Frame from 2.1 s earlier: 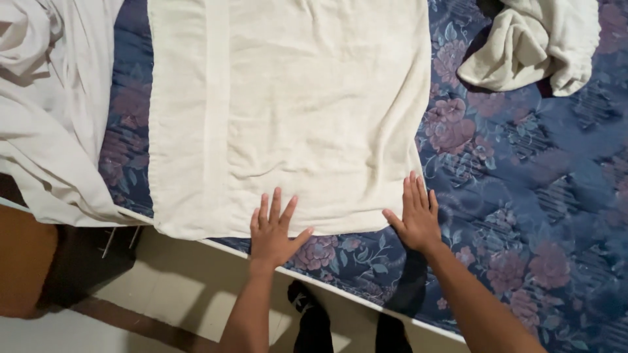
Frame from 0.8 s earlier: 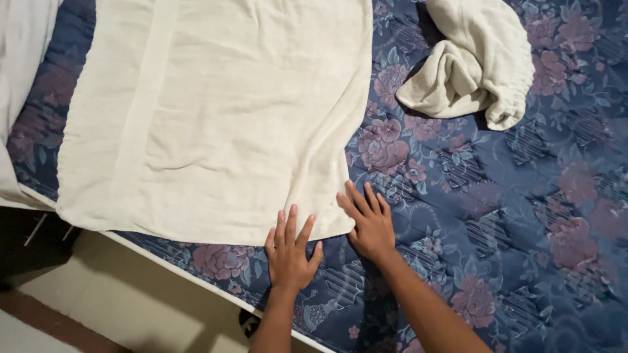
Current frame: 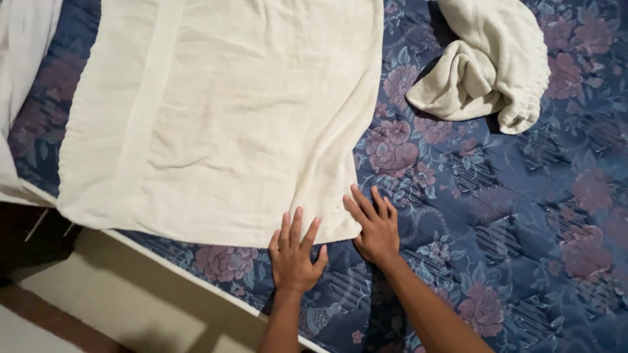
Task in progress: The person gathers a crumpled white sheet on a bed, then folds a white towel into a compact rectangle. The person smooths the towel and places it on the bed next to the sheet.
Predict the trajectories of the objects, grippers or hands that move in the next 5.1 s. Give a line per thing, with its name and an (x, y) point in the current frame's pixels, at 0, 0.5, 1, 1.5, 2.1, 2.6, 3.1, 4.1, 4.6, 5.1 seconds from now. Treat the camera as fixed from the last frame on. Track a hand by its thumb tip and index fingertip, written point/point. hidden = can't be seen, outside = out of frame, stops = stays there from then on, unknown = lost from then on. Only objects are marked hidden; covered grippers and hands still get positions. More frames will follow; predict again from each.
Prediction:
cream-white towel with a woven band: (226, 113) (240, 117) (238, 120) (233, 117) (237, 134) (237, 134) (237, 134) (224, 141) (236, 142) (242, 136)
left hand: (324, 245)/(318, 215) (325, 256)/(321, 224) (335, 268)/(343, 246) (313, 278)/(312, 252) (205, 285)/(195, 258) (147, 257)/(131, 225) (127, 238)/(121, 214) (73, 233)/(72, 213) (99, 257)/(93, 237) (229, 259)/(225, 229)
right hand: (363, 225)/(346, 196) (375, 256)/(362, 227) (371, 260)/(355, 231) (369, 270)/(358, 240) (317, 276)/(305, 239) (223, 265)/(208, 228) (187, 252)/(176, 214) (196, 232)/(180, 205) (240, 248)/(225, 225) (243, 251)/(229, 231)

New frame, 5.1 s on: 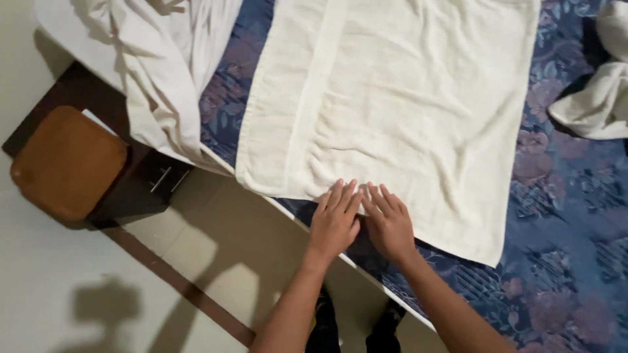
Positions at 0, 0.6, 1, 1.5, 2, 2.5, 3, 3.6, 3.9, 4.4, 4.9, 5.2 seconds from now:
cream-white towel with a woven band: (388, 106) (375, 101) (385, 94) (402, 93) (408, 95) (401, 90) (401, 90) (414, 90) (417, 96) (424, 101) (407, 99) (396, 101)
left hand: (358, 220)/(360, 191) (332, 214)/(338, 197) (369, 223)/(380, 198) (469, 249)/(488, 226) (485, 268)/(497, 237) (507, 252)/(491, 227) (495, 244)/(485, 206) (501, 244)/(488, 216) (465, 236)/(475, 211) (487, 252)/(496, 220) (490, 241)/(498, 220) (472, 234)/(478, 218)
right hand: (368, 215)/(362, 194) (459, 237)/(459, 212) (489, 259)/(485, 227) (504, 266)/(505, 232) (497, 272)/(509, 239) (516, 233)/(516, 210) (495, 214)/(488, 185) (503, 243)/(497, 216) (521, 249)/(514, 226) (532, 253)/(528, 229) (498, 241)/(507, 220) (482, 235)/(488, 215)

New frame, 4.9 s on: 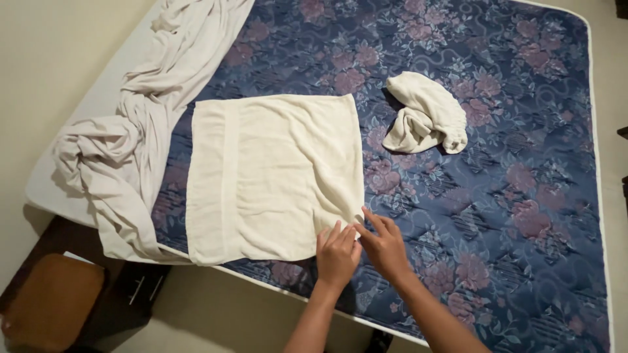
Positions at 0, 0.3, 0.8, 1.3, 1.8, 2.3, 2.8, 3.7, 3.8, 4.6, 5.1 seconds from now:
cream-white towel with a woven band: (277, 176) (270, 180) (265, 170) (259, 152) (261, 156) (258, 157) (256, 161) (247, 175) (246, 177) stops
left hand: (356, 241)/(354, 226) (341, 240)/(339, 229) (321, 226)/(319, 217) (288, 204)/(282, 192) (309, 187)/(303, 179) (308, 186)/(304, 181) (307, 191)/(302, 186) (310, 189)/(305, 179) (310, 187)/(304, 177) (295, 193)/(292, 183) (296, 196)/(292, 189)
right hand: (362, 239)/(355, 224) (348, 239)/(341, 225) (337, 212)/(327, 203) (332, 172)/(325, 168) (311, 181)/(304, 176) (311, 183)/(305, 178) (315, 181)/(300, 173) (316, 175)/(306, 172) (315, 180)/(305, 176) (311, 181)/(304, 165) (307, 186)/(296, 179)

